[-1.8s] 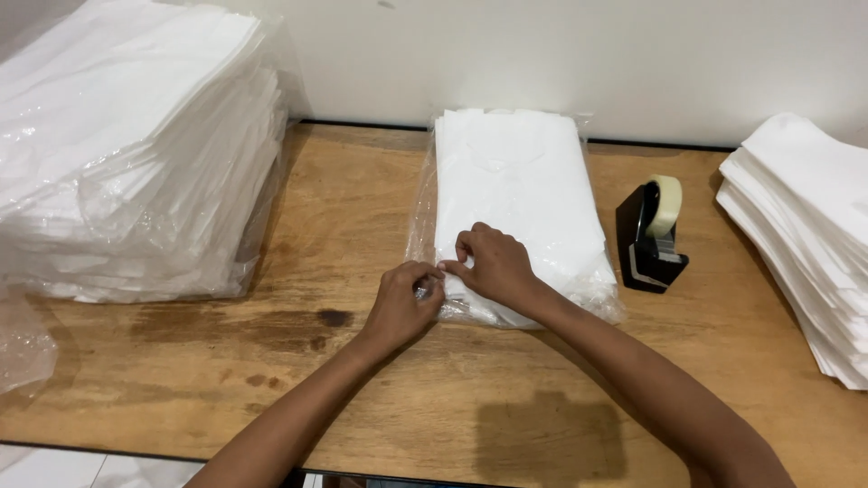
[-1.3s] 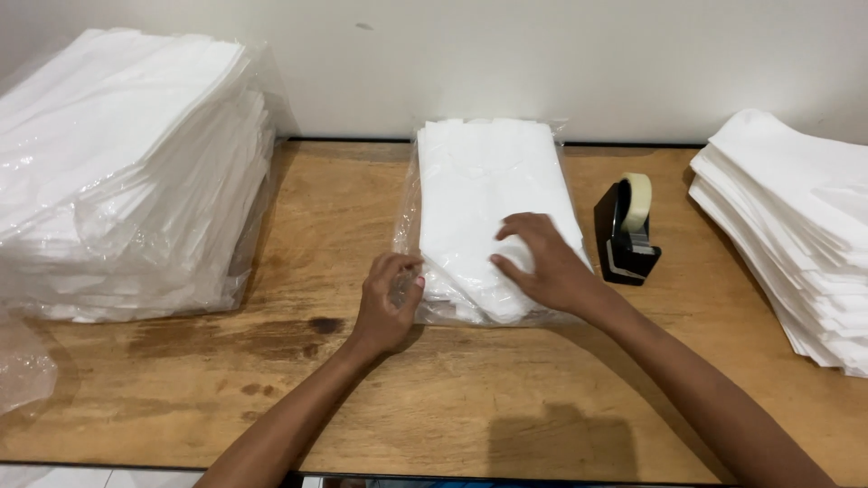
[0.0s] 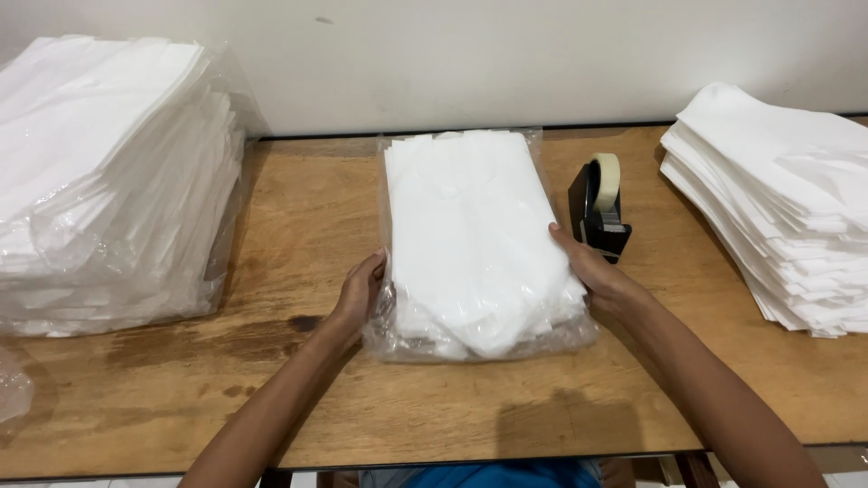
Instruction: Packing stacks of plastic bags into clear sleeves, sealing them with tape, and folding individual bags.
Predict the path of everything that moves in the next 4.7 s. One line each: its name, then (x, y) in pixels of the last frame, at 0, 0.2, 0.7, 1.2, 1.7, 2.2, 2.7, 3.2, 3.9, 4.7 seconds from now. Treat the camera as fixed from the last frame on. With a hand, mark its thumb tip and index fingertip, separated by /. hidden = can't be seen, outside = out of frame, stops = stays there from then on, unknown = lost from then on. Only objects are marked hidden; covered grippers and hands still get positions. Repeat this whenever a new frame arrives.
clear sleeve packed with white bags: (477, 244) (482, 252) (478, 273) (423, 228) (86, 135) outside (27, 93) (55, 108) (68, 121) (78, 128)
left hand: (384, 251)/(401, 252) (387, 255)/(403, 266) (411, 267)/(416, 271) (337, 232)/(336, 226) outside outside outside outside (9, 53)/outside (7, 60)/outside
right hand: (532, 212)/(535, 241) (527, 219)/(532, 245) (538, 208)/(524, 238) (479, 204)/(475, 220) (179, 62)/(186, 88) outside/(1, 105) (39, 69)/(157, 92) outside (13, 48)/(11, 41) (21, 56)/(17, 47)

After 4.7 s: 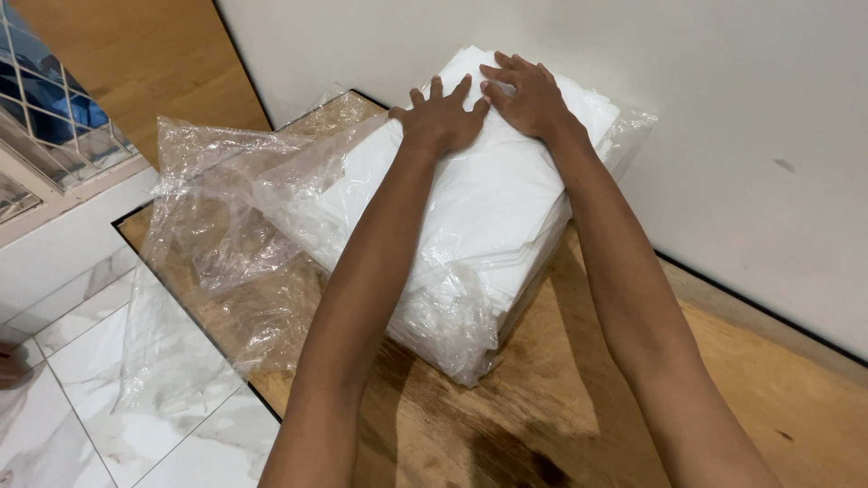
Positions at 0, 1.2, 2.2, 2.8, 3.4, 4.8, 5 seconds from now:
clear sleeve packed with white bags: (491, 174) (493, 171) (543, 145) stops
left hand: (487, 97)/(468, 74) (495, 97)/(473, 73) (531, 64)/(510, 43) outside outside (714, 475)/(740, 476) outside
right hand: (484, 86)/(479, 70) (490, 85)/(484, 68) (590, 96)/(583, 83) outside outside outside outside

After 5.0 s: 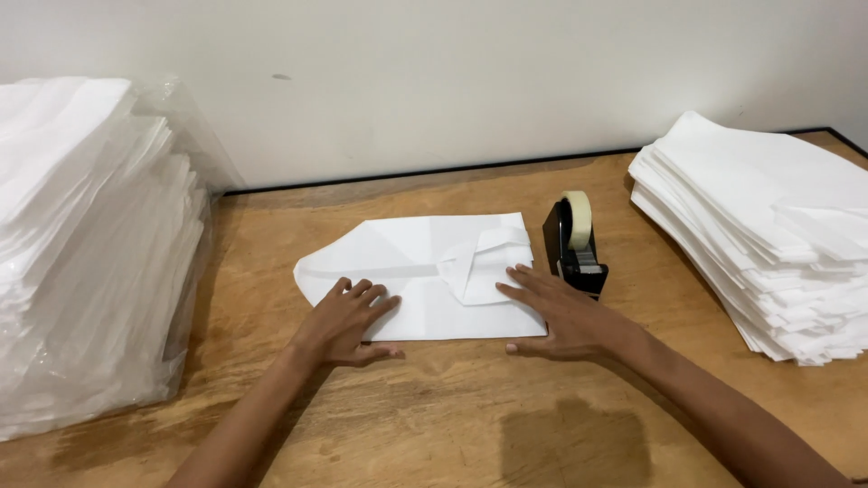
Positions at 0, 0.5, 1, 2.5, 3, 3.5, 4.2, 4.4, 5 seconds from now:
black tape dispenser: (574, 245) (574, 245) (584, 244) (596, 169) stops
white bag with handles: (427, 278) (427, 273) (427, 273) (427, 273) (427, 273) (420, 277) (426, 248) (431, 253) (442, 282)
left hand: (393, 348)/(397, 303) (525, 247)/(518, 208) (582, 226)/(567, 207) (590, 153)/(571, 146) (480, 212)/(483, 195) (380, 254)/(366, 227) (324, 232)/(323, 200) (353, 284)/(340, 253) (380, 312)/(372, 307)
right hand: (507, 352)/(498, 289) (580, 273)/(616, 232) (569, 283)/(604, 254) (599, 189)/(626, 170) (577, 236)/(606, 202) (505, 293)/(536, 274) (512, 213)/(526, 173) (483, 182)/(481, 153) (460, 235)/(457, 209)

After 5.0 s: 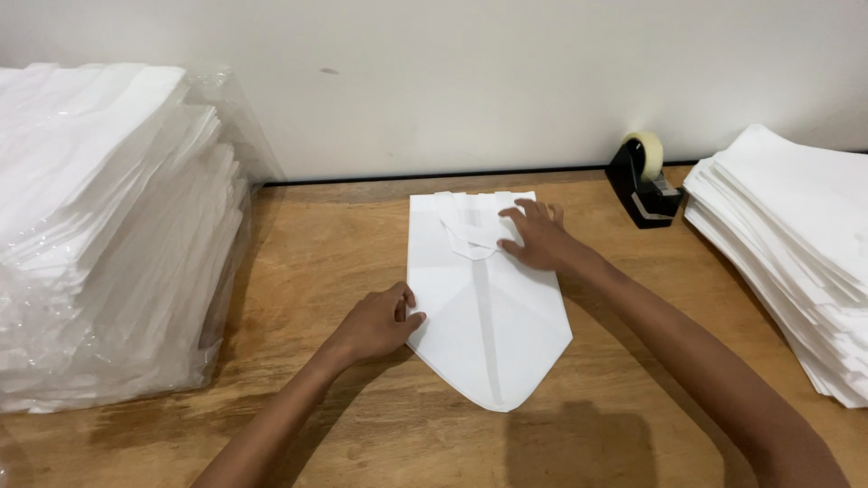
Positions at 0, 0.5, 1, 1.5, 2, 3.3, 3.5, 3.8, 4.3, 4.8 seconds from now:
white bag with handles: (486, 291) (500, 295) (527, 405) stops
white bag with handles: (807, 192) (807, 192) (807, 192) (807, 192) outside (485, 298) (496, 304) (487, 284) (482, 294) (483, 276)
left hand: (420, 318)/(411, 312) (474, 304)/(465, 272) (534, 268)/(528, 243) (767, 241)/(806, 211) (778, 249)/(805, 245) (423, 358)/(424, 320) (427, 314)/(430, 292) (448, 255)/(442, 222) (435, 228)/(437, 220) (407, 254)/(409, 234)
right hand: (502, 243)/(500, 216) (536, 318)/(532, 282) (607, 285)/(585, 274) (847, 276)/outside (851, 311)/outside (609, 353)/(578, 322) (606, 329)/(591, 305) (593, 296)/(605, 287) (579, 292)/(589, 282) (557, 188)/(554, 175)

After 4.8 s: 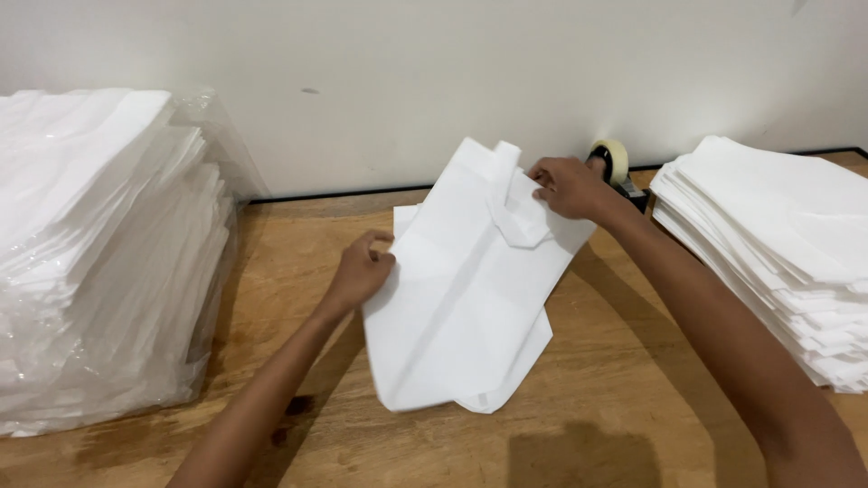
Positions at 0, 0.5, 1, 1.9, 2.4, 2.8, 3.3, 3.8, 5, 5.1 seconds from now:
white bag with handles: (468, 278) (472, 298) (471, 296) (472, 294) (481, 282) stops
white bag with handles: (789, 203) (789, 203) (789, 203) (789, 203) (789, 203) (789, 203) (789, 203) (810, 233) (447, 275) (450, 294)
left hand: (394, 261)/(395, 242) (406, 306)/(395, 289) (404, 315)/(390, 297) (409, 312)/(393, 292) (431, 286)/(421, 262) (602, 239)/(614, 222) (740, 244)/(799, 213) (750, 254)/(774, 243) (383, 318)/(386, 300) (389, 356)/(390, 324)
right hand: (534, 194)/(531, 181) (469, 200)/(461, 195) (517, 261)/(527, 232) (530, 283)/(536, 257) (575, 289)/(573, 268) (730, 272)/(723, 261) (816, 305)/(856, 265) (830, 322)/outside (582, 300)/(558, 279) (582, 327)/(555, 304)

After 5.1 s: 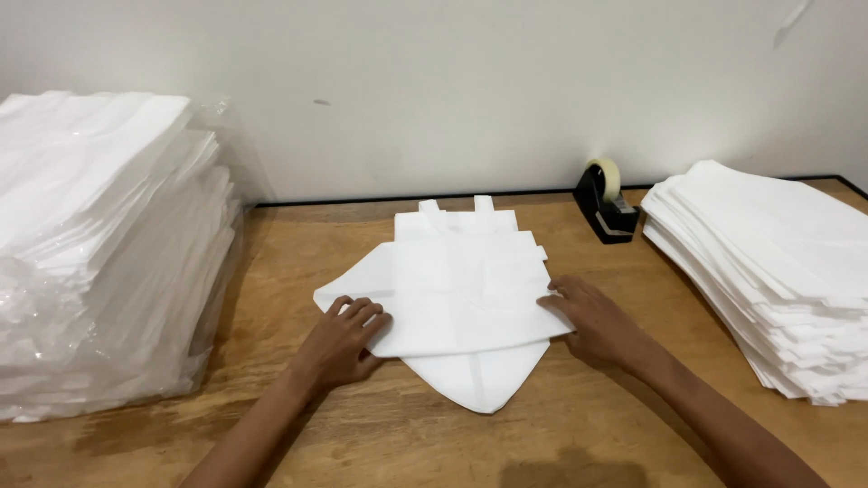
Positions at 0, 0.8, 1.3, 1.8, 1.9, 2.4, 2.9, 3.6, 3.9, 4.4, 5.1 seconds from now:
white bag with handles: (445, 296) (459, 302) (470, 260) (471, 290) (471, 295) (473, 292) (468, 299) (469, 300) (480, 284) stops
left hand: (383, 354)/(386, 324) (357, 307)/(342, 279) (387, 337)/(366, 292) (443, 378)/(451, 372) (441, 377)/(447, 362) (414, 318)/(404, 295) (413, 347)/(404, 298) (401, 314)/(404, 286) (461, 268)/(466, 262) (684, 250)/(710, 229) (743, 268)/(757, 265)
right hand: (570, 331)/(545, 309) (546, 306)/(552, 284) (558, 202)/(546, 178) (496, 192)/(469, 178) (490, 196)/(473, 175) (521, 293)/(548, 268) (522, 308)/(528, 278) (526, 297)/(530, 276) (601, 274)/(598, 268) (777, 285)/(803, 255) (831, 333)/(830, 291)

